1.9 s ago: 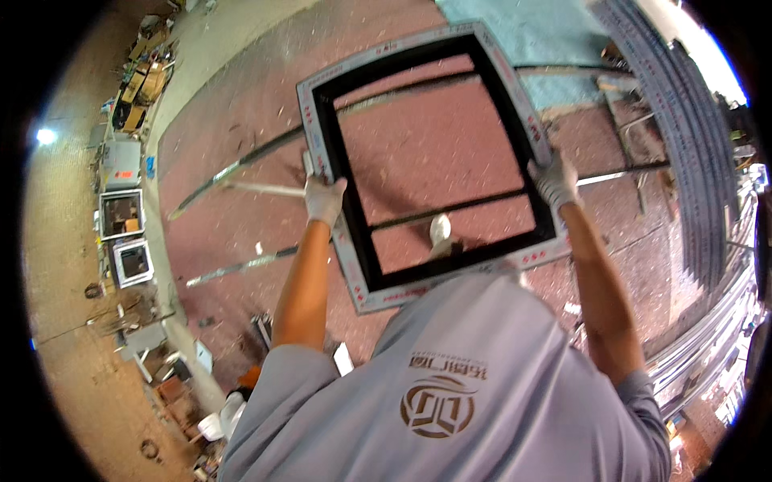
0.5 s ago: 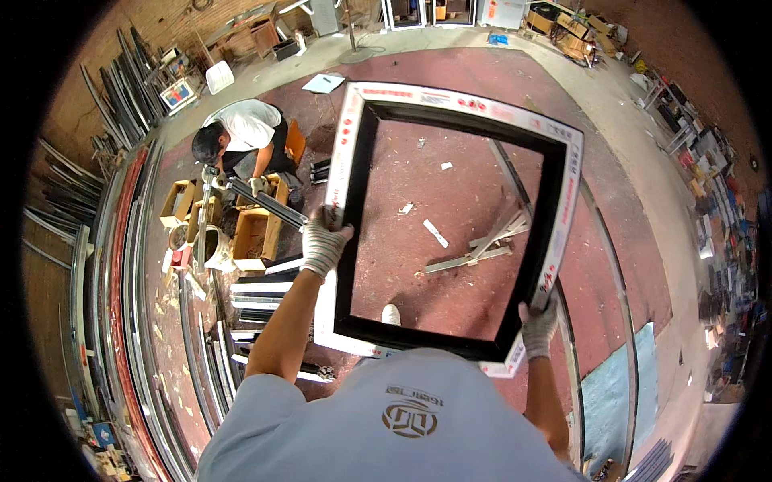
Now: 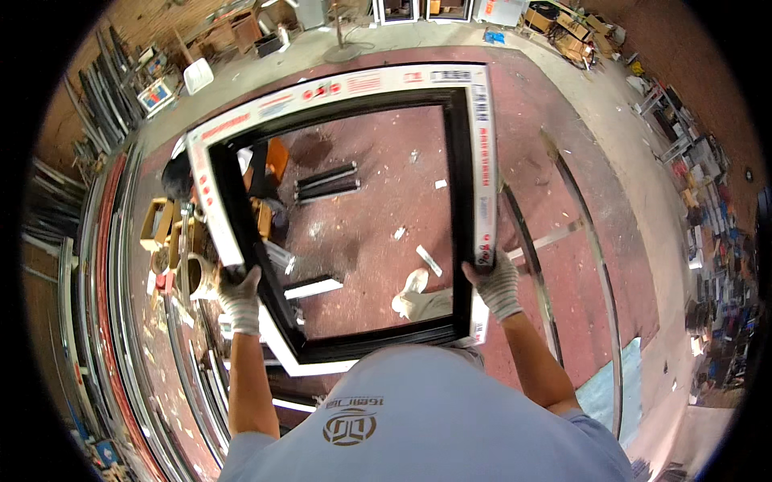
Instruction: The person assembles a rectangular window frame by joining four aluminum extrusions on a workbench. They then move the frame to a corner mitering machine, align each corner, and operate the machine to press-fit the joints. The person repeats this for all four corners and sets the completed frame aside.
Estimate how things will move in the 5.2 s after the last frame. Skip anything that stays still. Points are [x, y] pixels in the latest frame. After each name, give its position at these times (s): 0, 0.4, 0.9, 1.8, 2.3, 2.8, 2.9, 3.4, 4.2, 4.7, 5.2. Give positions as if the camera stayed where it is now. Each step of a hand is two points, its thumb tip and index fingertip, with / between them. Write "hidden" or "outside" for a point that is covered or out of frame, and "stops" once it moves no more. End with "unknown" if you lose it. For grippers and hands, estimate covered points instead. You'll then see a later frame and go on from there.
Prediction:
black aluminum window frame with white printed film: [356, 219] [375, 69] [392, 7] [447, 71] [452, 86] [454, 85] [453, 87] [453, 79] [481, 28] [496, 9] [521, 0]
left hand: [259, 269]/[242, 259] [271, 142]/[250, 137] [335, 33]/[324, 31] [411, 61]/[412, 62] [428, 75]/[420, 76] [426, 76]/[420, 80] [424, 77]/[419, 81] [430, 68]/[423, 72] [454, 9]/[448, 12] outside outside
right hand: [466, 265]/[481, 259] [455, 87]/[466, 87] [452, 24]/[460, 22] [477, 81]/[482, 86] [478, 96]/[485, 102] [478, 90]/[485, 98] [477, 95]/[485, 102] [476, 86]/[484, 94] [505, 40]/[511, 50] [523, 19]/[525, 26] [541, 10]/[542, 16]

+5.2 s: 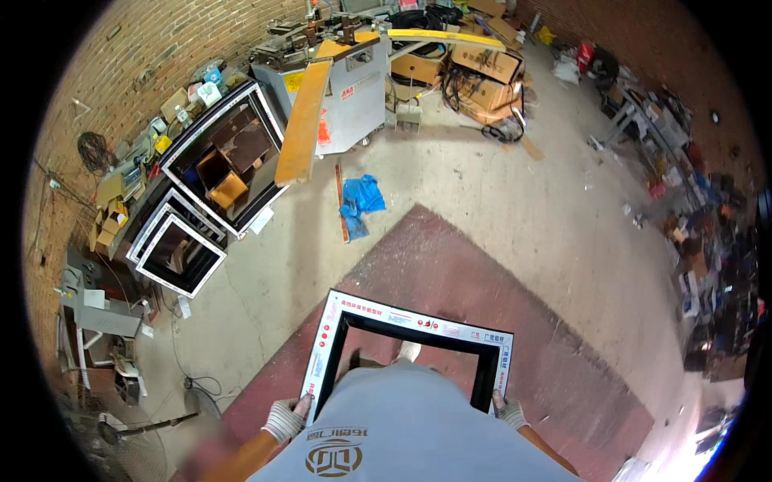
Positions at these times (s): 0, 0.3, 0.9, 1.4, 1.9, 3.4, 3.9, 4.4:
black aluminum window frame with white printed film: [407, 386] [409, 266] [403, 94] [408, 45] [377, 30] [378, 55] [372, 45] [373, 45]
left hand: [310, 399]/[310, 410] [319, 283]/[315, 306] [350, 89]/[344, 101] [370, 41]/[364, 51] [349, 25]/[345, 31] [332, 66]/[322, 56] [341, 54]/[325, 48] [339, 55]/[326, 47]
right hand: [494, 393]/[495, 404] [501, 274]/[506, 295] [479, 102]/[478, 116] [463, 48]/[466, 59] [434, 28]/[437, 38] outside unknown

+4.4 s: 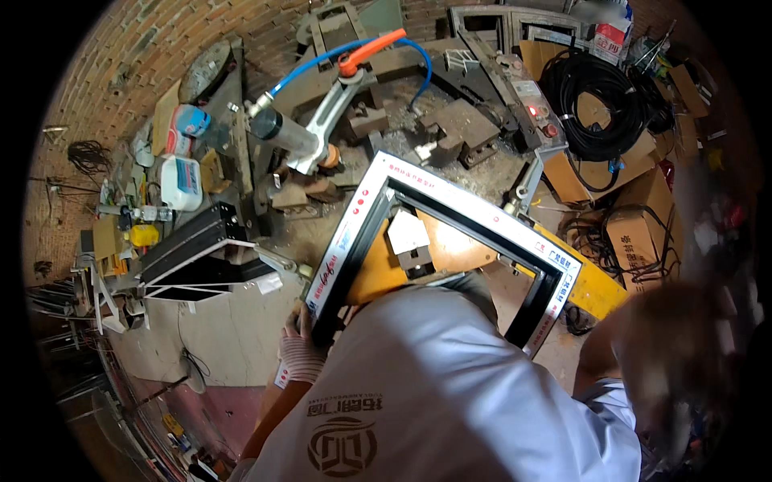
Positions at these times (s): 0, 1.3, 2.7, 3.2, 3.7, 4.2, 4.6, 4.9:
black aluminum window frame with white printed film: [432, 280] [412, 266] [420, 284] [423, 292] [409, 274] [404, 271] [399, 272] [398, 275]
pneumatic clamp cylinder on a metal swing arm: [285, 133] [285, 133] [344, 142] [363, 111] stops
left hand: [324, 339]/[299, 308] [367, 227]/[336, 222] [372, 166]/[347, 138] [357, 217]/[330, 193] [362, 238]/[338, 221] [360, 234]/[340, 226] stops

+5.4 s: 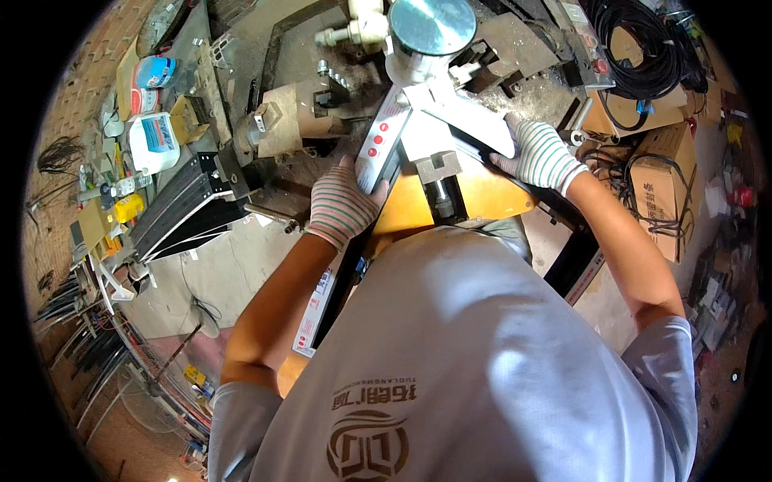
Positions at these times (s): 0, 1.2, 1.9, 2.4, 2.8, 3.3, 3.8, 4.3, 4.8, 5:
pneumatic clamp cylinder on a metal swing arm: [425, 42] [425, 42] [425, 42] [425, 42] [425, 42] [410, 45] [231, 61] stops
left hand: [384, 182]/[354, 168] [380, 185]/[351, 170] [383, 184]/[353, 168] [381, 185]/[352, 169] [381, 187]/[352, 173] [414, 121]/[349, 83] [230, 185]/[207, 187] [357, 373]/[353, 374] [360, 366]/[356, 369] [354, 366]/[349, 369]
right hand: [495, 157]/[514, 131] [495, 161]/[515, 136] [498, 157]/[516, 130] [498, 160]/[517, 135] [496, 164]/[516, 140] [497, 168]/[512, 138] [497, 167]/[509, 130] [486, 161]/[506, 131] [516, 161]/[524, 140] [549, 185]/[561, 163]

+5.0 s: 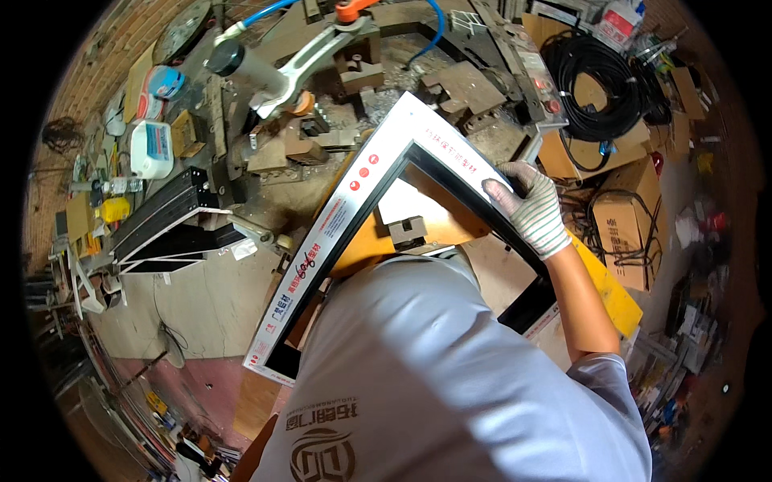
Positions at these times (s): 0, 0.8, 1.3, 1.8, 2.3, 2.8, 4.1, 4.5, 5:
black aluminum window frame with white printed film: [407, 251] [413, 287] [416, 285] [429, 274] [431, 264] [459, 252] [408, 252] [411, 257] [413, 255]
left hand: [314, 387]/[310, 389] [302, 273]/[295, 261] [323, 260]/[304, 242] [329, 240]/[308, 228] [340, 234]/[304, 205] [328, 292]/[277, 252] [366, 174]/[338, 173] [363, 185]/[329, 180] [354, 203]/[319, 200]
right hand: [486, 188]/[498, 173] [561, 337]/[549, 333] [561, 335]/[549, 332] [564, 325]/[552, 325] [567, 306]/[563, 316] [591, 250]/[583, 267] [418, 172]/[441, 151] [434, 181]/[456, 158] [450, 187]/[474, 167]

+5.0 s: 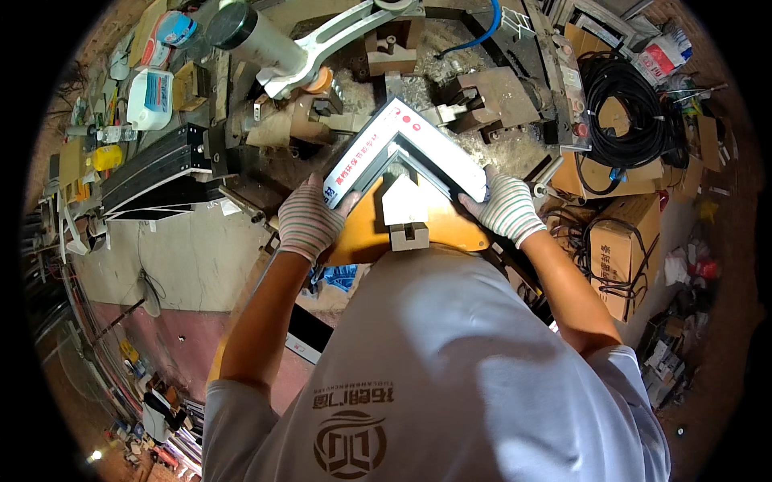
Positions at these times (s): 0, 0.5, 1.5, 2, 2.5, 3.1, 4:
black aluminum window frame with white printed film: [410, 265] [404, 269] [414, 282] [417, 286] [416, 289] [415, 287] [413, 274]
pneumatic clamp cylinder on a metal swing arm: [262, 42] [262, 42] [339, 78] [403, 78] [403, 81] stops
left hand: [357, 200]/[320, 189] [355, 197]/[320, 196] [364, 127]/[338, 77] [432, 137]/[388, 74] [435, 136]/[389, 77] [357, 216]/[325, 178] [356, 206]/[320, 183]
right hand: [462, 201]/[490, 183] [452, 201]/[486, 188] [464, 207]/[493, 186] [464, 212]/[492, 190] [463, 215]/[491, 192] [473, 222]/[492, 190] [469, 213]/[484, 185]

